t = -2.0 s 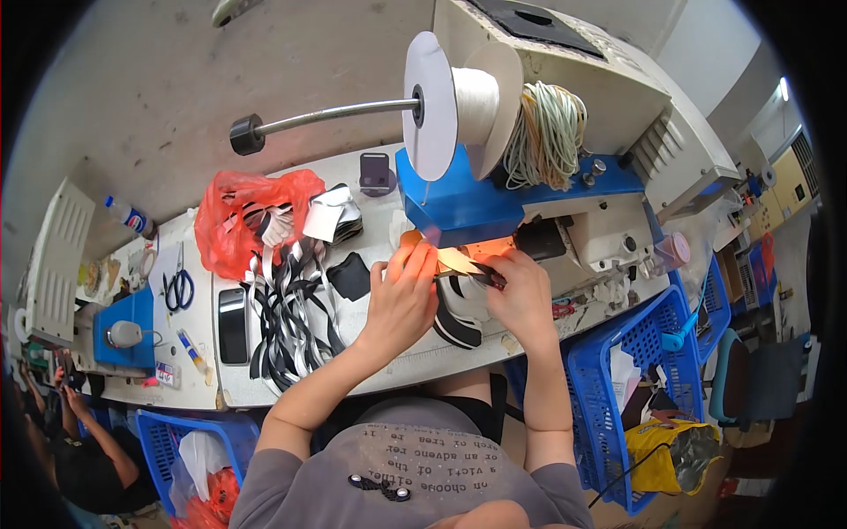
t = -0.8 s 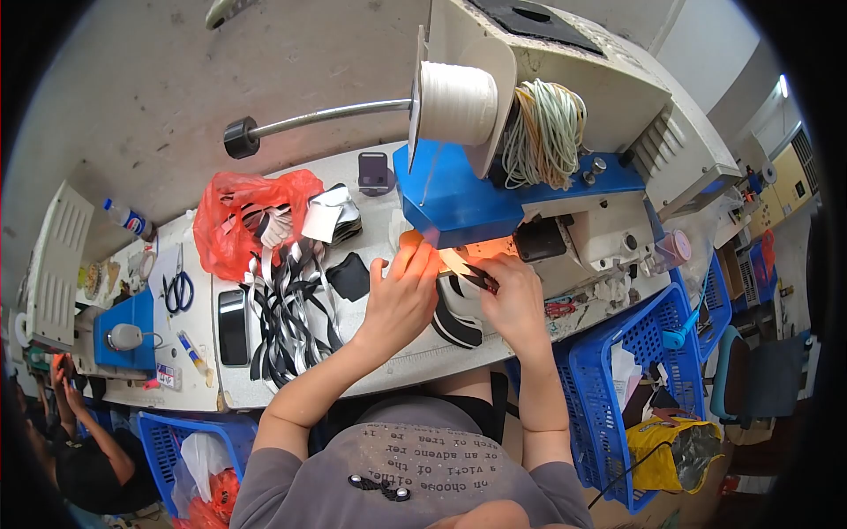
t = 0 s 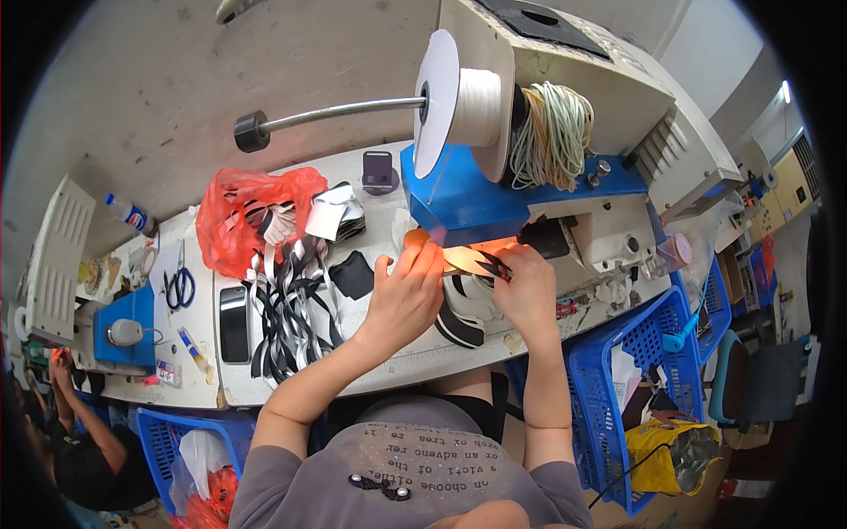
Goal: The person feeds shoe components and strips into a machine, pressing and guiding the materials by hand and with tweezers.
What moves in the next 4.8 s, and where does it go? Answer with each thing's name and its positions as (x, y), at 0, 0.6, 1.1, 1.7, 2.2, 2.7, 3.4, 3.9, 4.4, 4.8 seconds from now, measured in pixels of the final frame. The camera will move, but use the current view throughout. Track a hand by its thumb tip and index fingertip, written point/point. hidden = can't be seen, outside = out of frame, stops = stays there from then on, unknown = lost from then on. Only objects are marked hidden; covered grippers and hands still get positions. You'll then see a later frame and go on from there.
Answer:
red-handled thread snips: (496, 267) (481, 273) (456, 283) (450, 283) (458, 266) (451, 265) (475, 300) (489, 271) (465, 276) (466, 271)
black-and-white shoe strip: (462, 259) (454, 262) (444, 258) (416, 239) (427, 256) (431, 261) (449, 284) (454, 270) (444, 263) (446, 285)
left hand: (433, 285)/(440, 254) (435, 282)/(439, 251) (435, 269)/(434, 254) (421, 240)/(420, 236) (414, 271)/(417, 252) (419, 282)/(423, 262) (430, 295)/(441, 283) (442, 307)/(453, 278) (439, 300)/(443, 276) (435, 293)/(441, 262)
right hand: (502, 271)/(501, 265) (482, 279)/(471, 256) (463, 288)/(449, 261) (450, 290)/(446, 253) (465, 285)/(473, 259) (457, 275)/(468, 277) (441, 298)/(443, 301) (459, 272)/(457, 272) (453, 276)/(456, 255) (450, 269)/(456, 248)

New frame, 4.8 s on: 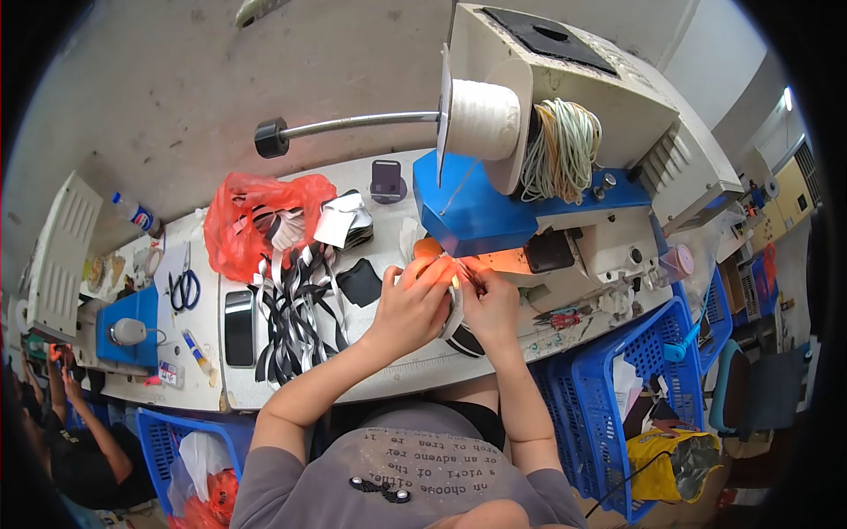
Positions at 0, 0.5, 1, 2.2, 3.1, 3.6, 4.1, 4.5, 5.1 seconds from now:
black-and-white shoe strip: (454, 294) (456, 285) (455, 281) (457, 286) (461, 281) (460, 281) (456, 273) stops
left hand: (443, 301)/(450, 271) (442, 296)/(446, 267) (443, 293)/(446, 269) (444, 288)/(450, 264) (448, 290)/(451, 265) (448, 289)/(449, 264) (440, 289)/(445, 263) (438, 292)/(446, 266) (438, 281)/(444, 263)

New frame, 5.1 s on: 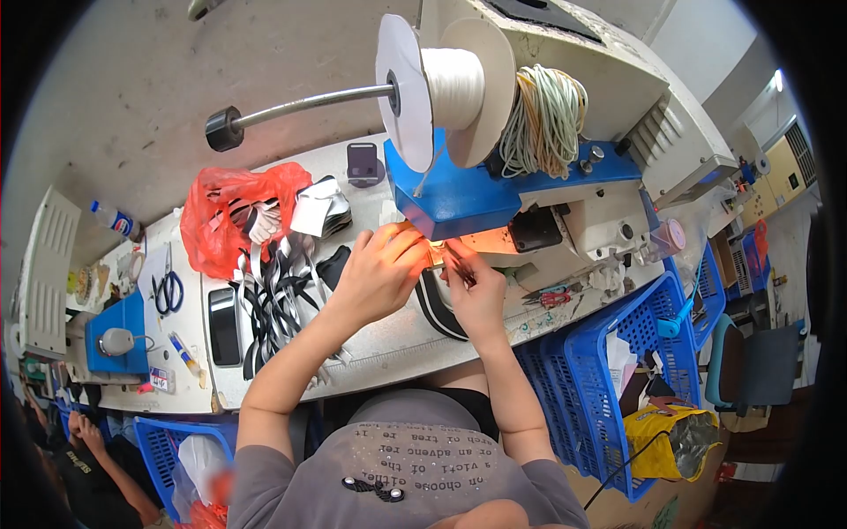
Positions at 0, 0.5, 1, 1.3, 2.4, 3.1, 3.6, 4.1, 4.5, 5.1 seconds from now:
red-handled thread snips: (462, 271) (438, 280) (438, 279) (444, 288) (453, 308) (442, 315) (431, 352) (469, 332) (468, 305) (453, 256)
black-and-white shoe strip: (434, 251) (396, 217) (391, 204) (385, 203) (273, 271) hidden hidden hidden hidden hidden
black-and-white shoe strip: (441, 311) (441, 311) (441, 311) (441, 311) (441, 311) (427, 297) (389, 323) (450, 324) (398, 330) (417, 331)
left hand: (419, 266)/(424, 247) (418, 220)/(424, 200) (409, 210)/(421, 191) (398, 204)/(403, 198) (274, 259)/(279, 264) (421, 322)/(424, 306) (381, 286)/(397, 288) (436, 341)/(435, 339) (383, 300)/(376, 307) (411, 290)/(395, 281)
right hand: (446, 264)/(447, 241) (439, 276)/(433, 246) (440, 277)/(433, 242) (441, 286)/(443, 256) (441, 314)/(453, 307) (432, 312)/(439, 306) (436, 357)/(420, 347) (435, 330)/(433, 324) (449, 299)/(453, 283) (437, 254)/(445, 246)

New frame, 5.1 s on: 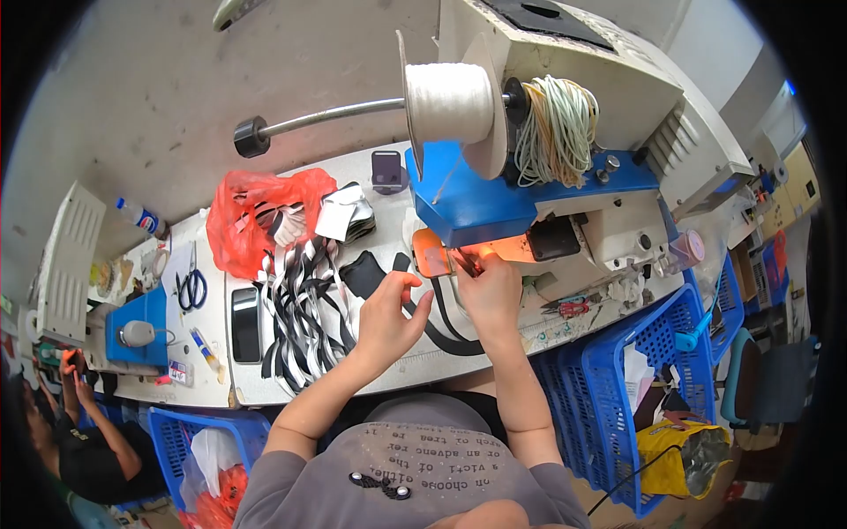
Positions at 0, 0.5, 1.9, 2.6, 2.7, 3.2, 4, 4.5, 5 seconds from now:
red-handled thread snips: (471, 263) (475, 269) (480, 272) (462, 263) (462, 265) (470, 312) (438, 350) (481, 320) (476, 285)
black-and-white shoe strip: (434, 333) (434, 333) (434, 333) (434, 333) (434, 333) (434, 333) (416, 313) (446, 301) (457, 277)
left hand: (429, 295)/(415, 286) (427, 290)/(420, 281) (436, 209)/(432, 213) (413, 258)/(415, 252) (422, 259)/(425, 249) (435, 270)/(444, 250) (399, 276)/(400, 259) (446, 291)/(427, 258) (443, 290)/(449, 263)
right hand: (456, 260)/(465, 253) (471, 270)/(470, 260) (469, 269)/(475, 265) (446, 261)/(455, 256) (446, 263)/(455, 256) (457, 308)/(451, 284) (450, 353)/(433, 340) (453, 315)/(459, 304) (470, 286)/(471, 261)

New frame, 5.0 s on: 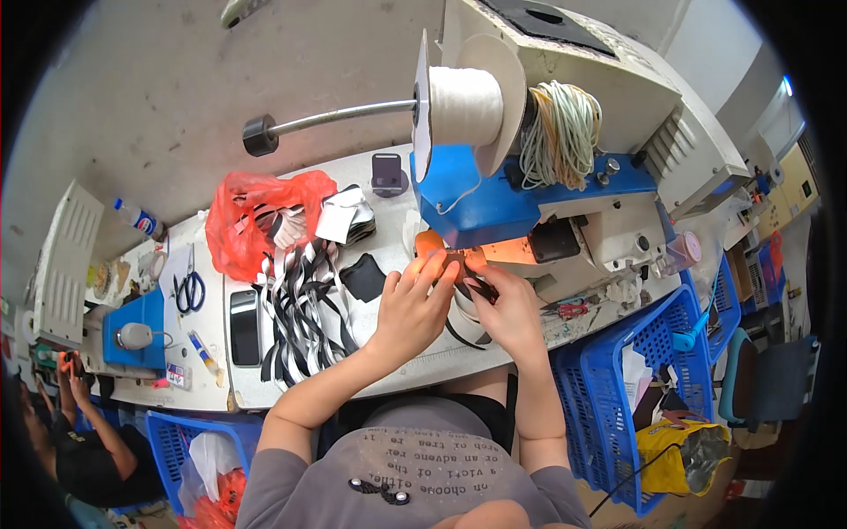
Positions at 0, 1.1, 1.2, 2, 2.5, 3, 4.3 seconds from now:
red-handled thread snips: (479, 287) (479, 270) (480, 271) (499, 270) stops
black-and-white shoe strip: (461, 279) (462, 266) (461, 266) (470, 260) stops
right hand: (472, 288)/(473, 263) (470, 269)/(471, 253) (472, 268)/(471, 253) (497, 269)/(502, 269) (494, 271)/(495, 266) (485, 270)/(490, 266) (492, 277)/(487, 263)

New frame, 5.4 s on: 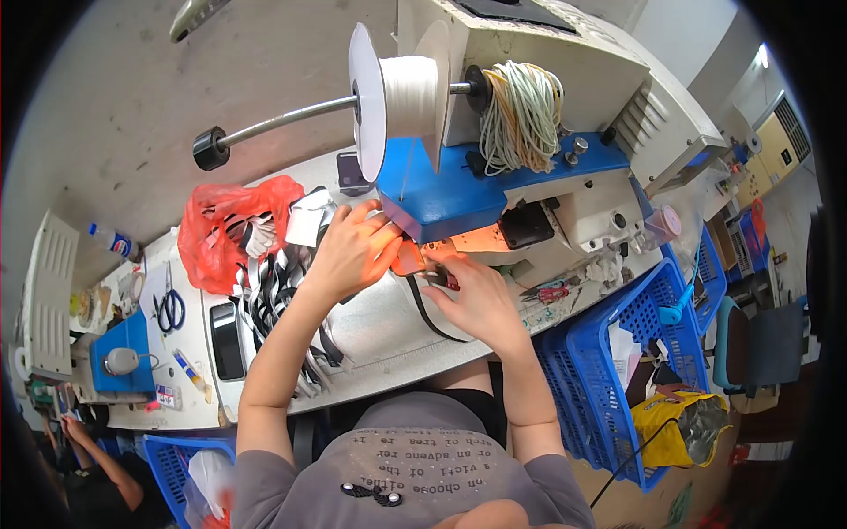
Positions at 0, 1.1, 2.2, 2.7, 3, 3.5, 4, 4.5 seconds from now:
red-handled thread snips: (442, 278) (430, 258) (462, 269) (439, 269) (447, 269) stops
black-and-white shoe strip: (404, 239) (413, 261) (435, 286) stops
left hand: (395, 245)/(394, 237) (401, 280)/(398, 275) (417, 294)/(429, 266) (414, 288)/(422, 259) (410, 285)/(423, 249) (413, 284)/(418, 255) (414, 281)/(419, 252) (416, 273)/(418, 249)
right hand: (437, 285)/(434, 257) (442, 271)/(446, 263) (439, 263)/(440, 259) (438, 272)/(434, 245) (435, 266)/(436, 245) stops

